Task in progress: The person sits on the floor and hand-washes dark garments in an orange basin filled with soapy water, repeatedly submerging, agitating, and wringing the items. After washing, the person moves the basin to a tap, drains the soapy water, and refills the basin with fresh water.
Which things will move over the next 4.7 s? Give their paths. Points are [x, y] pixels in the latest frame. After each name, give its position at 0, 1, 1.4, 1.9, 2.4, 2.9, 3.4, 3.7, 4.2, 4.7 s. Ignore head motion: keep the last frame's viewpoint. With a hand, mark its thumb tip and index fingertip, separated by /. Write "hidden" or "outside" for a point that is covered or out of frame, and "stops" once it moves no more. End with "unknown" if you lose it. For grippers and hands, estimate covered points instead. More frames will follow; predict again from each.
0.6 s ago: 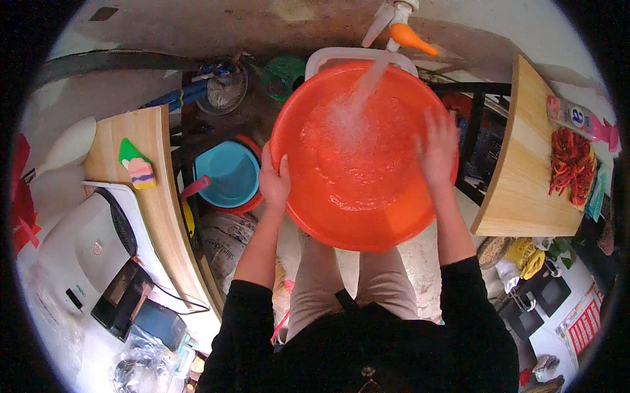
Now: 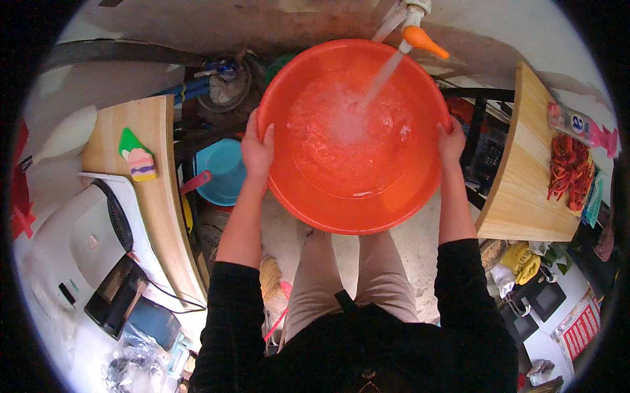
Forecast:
left hand: [271, 126]/[255, 112] [274, 128]/[258, 111] [273, 141]/[261, 129] [275, 140]/[265, 130] [275, 138]/[266, 127] [275, 138]/[266, 127] [274, 139]/[265, 130] [272, 140]/[262, 132] [342, 158]/[326, 155] [369, 174]/[370, 160]
right hand: [439, 123]/[448, 115] [343, 169]/[339, 149] [377, 173]/[370, 158] [358, 227]/[360, 204] [369, 216]/[374, 192] [357, 158]/[353, 136] [384, 170]/[377, 147] [427, 154]/[447, 137] [429, 157]/[444, 150] [429, 153]/[443, 145]

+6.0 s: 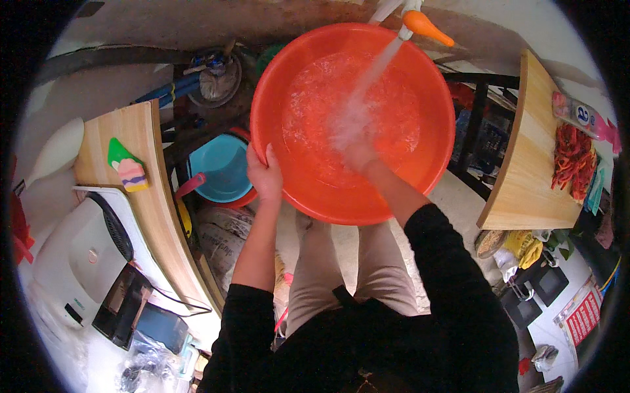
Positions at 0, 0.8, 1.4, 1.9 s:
right hand: [353, 144]/[352, 126] [376, 145]/[375, 120] [432, 41]/[408, 4] [429, 46]/[424, 10]

